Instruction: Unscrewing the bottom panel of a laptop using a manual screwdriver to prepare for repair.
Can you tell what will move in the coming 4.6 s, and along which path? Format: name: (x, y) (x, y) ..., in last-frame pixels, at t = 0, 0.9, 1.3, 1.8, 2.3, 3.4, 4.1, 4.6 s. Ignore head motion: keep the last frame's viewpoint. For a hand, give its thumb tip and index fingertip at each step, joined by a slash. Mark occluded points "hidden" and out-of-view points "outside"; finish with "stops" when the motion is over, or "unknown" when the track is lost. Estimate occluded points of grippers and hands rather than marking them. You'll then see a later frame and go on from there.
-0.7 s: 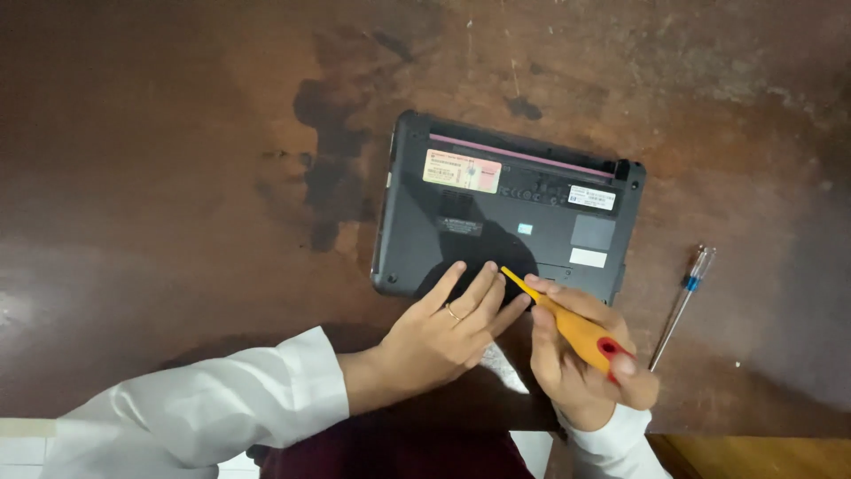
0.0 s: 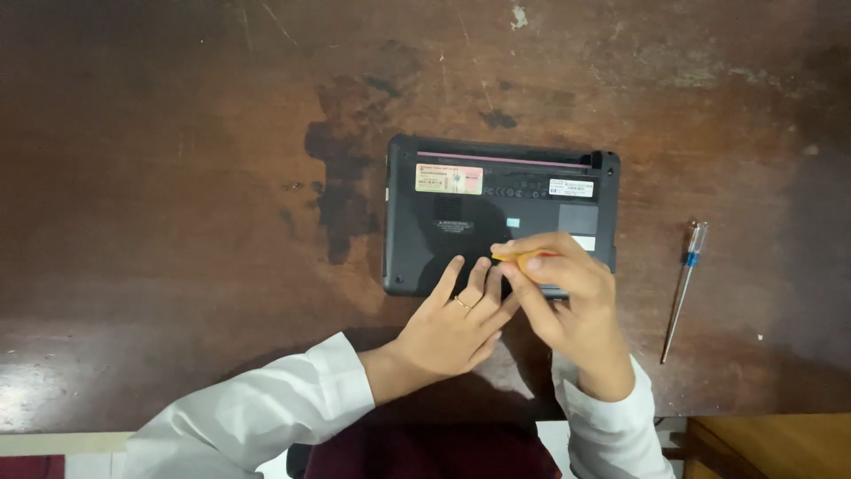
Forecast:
yellow screwdriver with red cap: (531, 261) (543, 277) (542, 274) (546, 282) (553, 273) (542, 298) (540, 297) (527, 294)
left hand: (502, 334)/(523, 290) (502, 332)/(529, 287) (502, 332)/(529, 288) (496, 302)/(477, 265) (496, 296)/(485, 253) (479, 320)/(490, 235) stops
right hand: (497, 270)/(518, 264) (553, 301)/(541, 300) (536, 292)/(540, 291) (556, 305)/(551, 317) (569, 300)/(560, 309) (544, 333)/(553, 294) (554, 321)/(557, 304) (534, 332)/(540, 295)

